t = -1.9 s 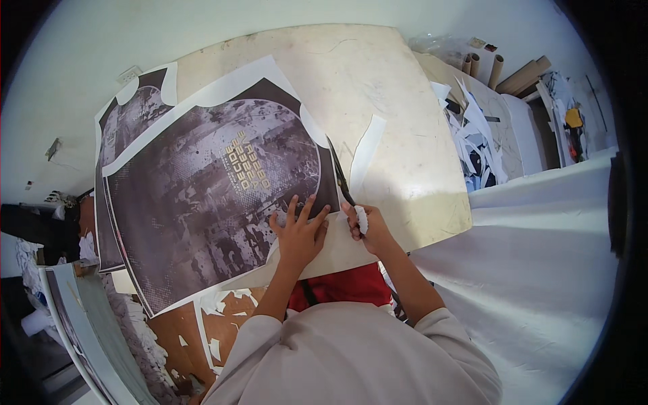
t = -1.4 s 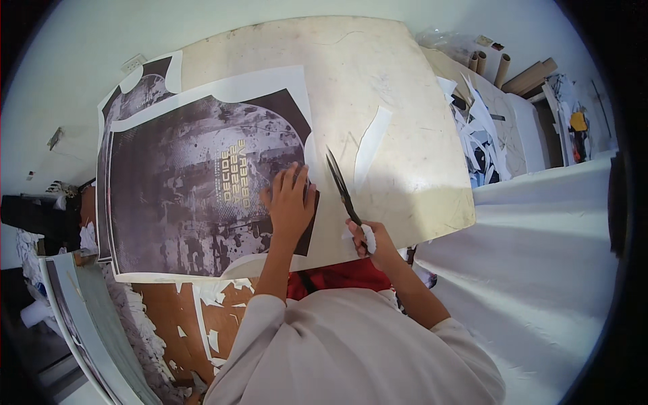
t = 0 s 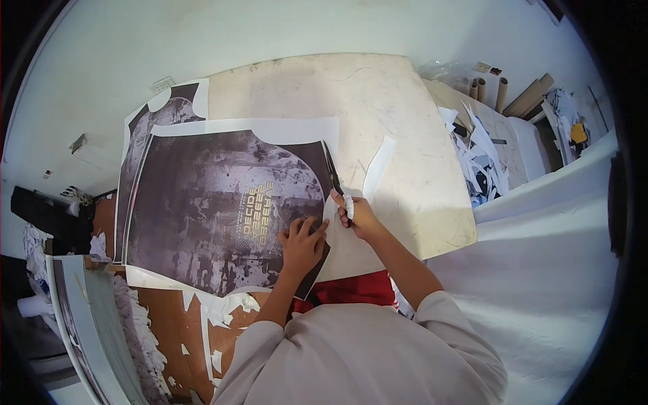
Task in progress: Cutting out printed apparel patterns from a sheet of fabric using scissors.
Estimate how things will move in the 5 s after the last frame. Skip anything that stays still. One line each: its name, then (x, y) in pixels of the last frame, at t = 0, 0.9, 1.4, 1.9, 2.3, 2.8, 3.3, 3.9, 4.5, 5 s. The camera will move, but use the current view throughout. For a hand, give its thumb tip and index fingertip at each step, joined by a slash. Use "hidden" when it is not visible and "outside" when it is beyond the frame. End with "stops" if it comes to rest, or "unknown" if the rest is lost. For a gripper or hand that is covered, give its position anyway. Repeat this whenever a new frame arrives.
black scissors with white-wrapped handle: (336, 184) (359, 178) (385, 256) (374, 257) (372, 249) (360, 233) (350, 229) (344, 220) (341, 205) (338, 199)
dark shirt panel with yellow DECIDE lettering: (225, 208) (209, 203) (250, 171) (247, 168) (245, 167) (248, 169) (252, 167) (250, 168) stops
left hand: (321, 237)/(326, 223) (292, 263)/(289, 249) (315, 241)/(313, 219) (337, 235)/(327, 211) (339, 235)/(329, 211) (338, 237)/(331, 213) (337, 238)/(333, 215) (333, 236)/(331, 215) (329, 238)/(330, 217) (328, 239)/(327, 220)
right hand: (331, 192)/(342, 207) (355, 190)/(359, 200) (387, 285)/(384, 279) (378, 283)/(376, 278) (378, 275)/(377, 272) (364, 257)/(362, 258) (348, 247)/(347, 254) (341, 236)/(340, 247) (337, 219)/(342, 235) (333, 208)/(339, 225)

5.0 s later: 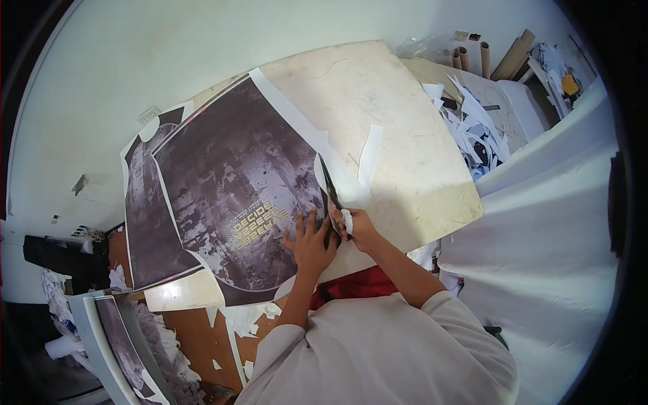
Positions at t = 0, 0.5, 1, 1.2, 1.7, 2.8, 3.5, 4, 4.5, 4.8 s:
black scissors with white-wrapped handle: (333, 195) (338, 178) (340, 174) (340, 170) (334, 150) (323, 92) (430, 147) (435, 162) (447, 175) (443, 177)
dark shirt panel with yellow DECIDE lettering: (241, 184) (247, 184) (252, 186) (253, 185) (253, 187) (261, 177) (258, 186) (247, 195) stops
left hand: (331, 236)/(327, 218) (331, 245)/(333, 225) (330, 253)/(334, 232) (329, 256)/(333, 236) (330, 260)/(335, 242) (329, 286)/(334, 268) (269, 293)/(269, 292) (413, 217)/(407, 218) (416, 229)/(406, 231) (397, 211)/(392, 211)
right hand: (330, 206)/(339, 221) (337, 190)/(350, 203) (338, 186)/(351, 197) (338, 182)/(349, 191) (331, 161)/(340, 170) (317, 92)/(324, 104) (426, 169)/(428, 161) (434, 191)/(436, 180) (441, 202)/(443, 198) (438, 204)/(439, 198)

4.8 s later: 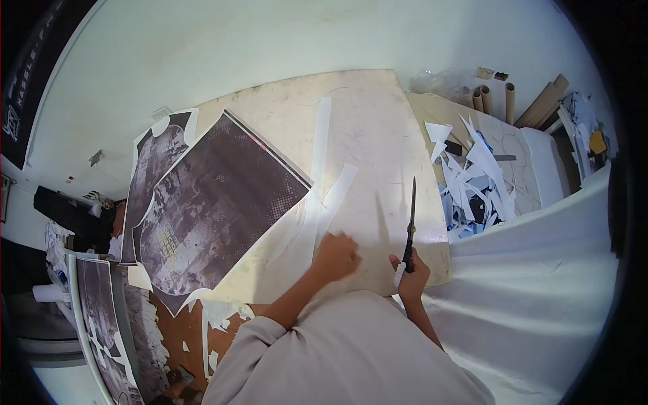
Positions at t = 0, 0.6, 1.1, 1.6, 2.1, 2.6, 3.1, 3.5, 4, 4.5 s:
black scissors with white-wrapped handle: (411, 231) (418, 233) (424, 236) (433, 229) (428, 253) (424, 263) (419, 286) (373, 267) (301, 245) (323, 259)
dark shirt panel with yellow DECIDE lettering: (215, 211) (249, 196) (249, 201) (297, 181) (303, 187) (373, 149) (518, 179) stops
dark shirt panel with white HANSY lettering: (155, 164) (155, 164) (155, 164) (155, 164) (155, 164) (155, 164) (155, 164) (155, 164) (141, 203) (195, 191)
left hand: (350, 255)/(346, 254) (323, 252)/(322, 234) (251, 285)/(250, 277) (276, 242)/(273, 230) (225, 205)/(208, 191) (315, 172)/(298, 158) (443, 187)/(449, 181) (237, 243)/(234, 231) (194, 244)/(184, 231) (243, 269)/(235, 248)
right hand: (398, 258)/(400, 252) (401, 260)/(406, 257) (409, 260)/(411, 254) (414, 250)/(420, 254) (407, 268)/(411, 267) (399, 279)/(407, 278) (392, 301)/(403, 303) (350, 289)/(357, 284) (294, 276)/(294, 269) (318, 281)/(317, 279)

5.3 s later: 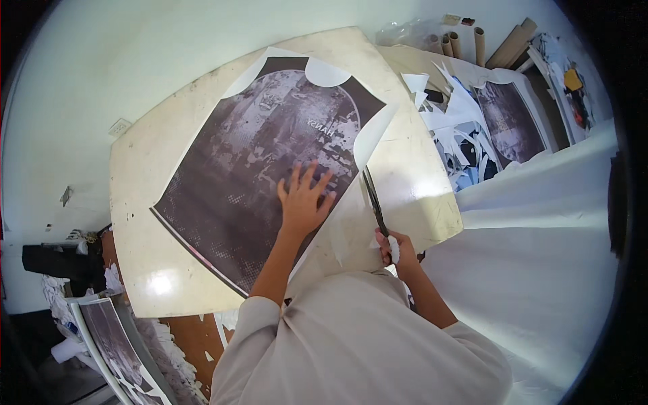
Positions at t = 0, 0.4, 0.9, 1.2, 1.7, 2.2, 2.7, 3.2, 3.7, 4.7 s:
black scissors with white-wrapped handle: (378, 213) (373, 217) (359, 203) (349, 189) (336, 172) (333, 159) (334, 153) (337, 151) (343, 145) (373, 198)
dark shirt panel with white HANSY lettering: (268, 167) (267, 163) (268, 163) (268, 162) (265, 160) (257, 160) (256, 159) (256, 161) (257, 160) (221, 171)
left hand: (327, 196)/(324, 175) (336, 196)/(335, 175) (337, 196)/(335, 175) (335, 197)/(334, 176) (306, 188)/(312, 180) (286, 181)/(294, 180) (284, 177)/(293, 175) (284, 177)/(291, 174) (290, 183)/(289, 177) (266, 202)/(263, 192)
right hand: (378, 235)/(374, 233) (371, 243)/(370, 240) (356, 226)/(353, 227) (339, 205)/(333, 208) (317, 180)/(311, 188) (310, 163)/(304, 171) (317, 153)/(310, 161) (320, 148)/(311, 158) (330, 138)/(321, 152) (373, 221)/(369, 225)

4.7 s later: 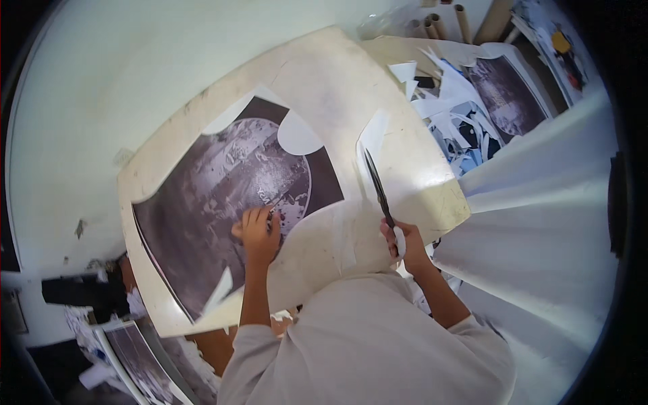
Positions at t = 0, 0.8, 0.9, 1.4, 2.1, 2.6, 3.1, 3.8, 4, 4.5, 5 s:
black scissors with white-wrapped handle: (383, 200) (380, 216) (377, 216) (378, 217) (366, 209) (362, 202) (362, 173) (367, 240) (362, 237) (353, 230) (323, 215)
dark shirt panel with white HANSY lettering: (228, 197) (226, 178) (232, 172) (237, 161) (242, 217) (239, 217) (245, 215) (213, 204) stops
left hand: (277, 217)/(273, 207) (302, 206)/(296, 194) (303, 208)/(297, 196) (302, 209)/(299, 193) (333, 201)/(320, 182) (339, 203)/(324, 182) (342, 229)/(335, 208) (313, 226)/(295, 209) (317, 226)/(298, 207) stops
right hand: (385, 223)/(382, 227) (386, 244)/(384, 240) (383, 241)/(380, 237) (384, 239)/(376, 238) (364, 231)/(364, 231) (363, 222)/(360, 226) (356, 186)/(365, 198) (381, 267)/(378, 263) (375, 259)/(375, 257) (363, 254)/(366, 253) (335, 234)/(328, 237)

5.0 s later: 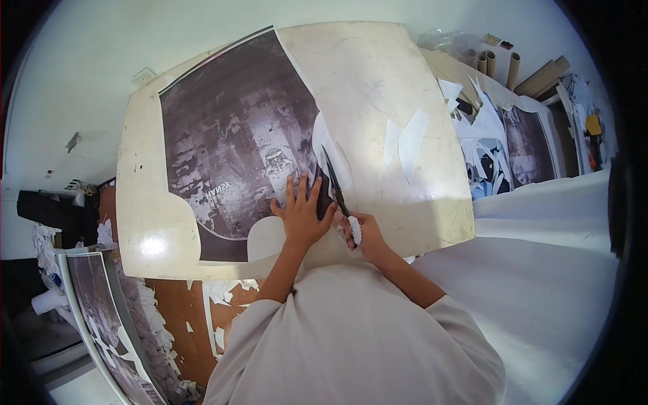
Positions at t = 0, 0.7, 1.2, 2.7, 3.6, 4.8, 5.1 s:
black scissors with white-wrapped handle: (338, 194) (335, 182) (336, 167) (405, 248) (427, 263) (411, 188) (404, 167)
dark shirt panel with white HANSY lettering: (241, 144) (243, 145) (250, 142) (290, 143) (493, 132) hidden hidden
left hand: (330, 205)/(318, 178) (324, 206)/(323, 190) (323, 206)/(325, 193) (203, 170)/(184, 167) (434, 143)/(434, 136) (279, 327)/(282, 324) (306, 330)/(309, 326)
right hand: (345, 217)/(336, 218) (331, 198)/(327, 211) (329, 178)/(328, 195) (398, 265)/(391, 264) (408, 280)/(411, 279) (360, 170)/(375, 142) (360, 186)/(364, 156)

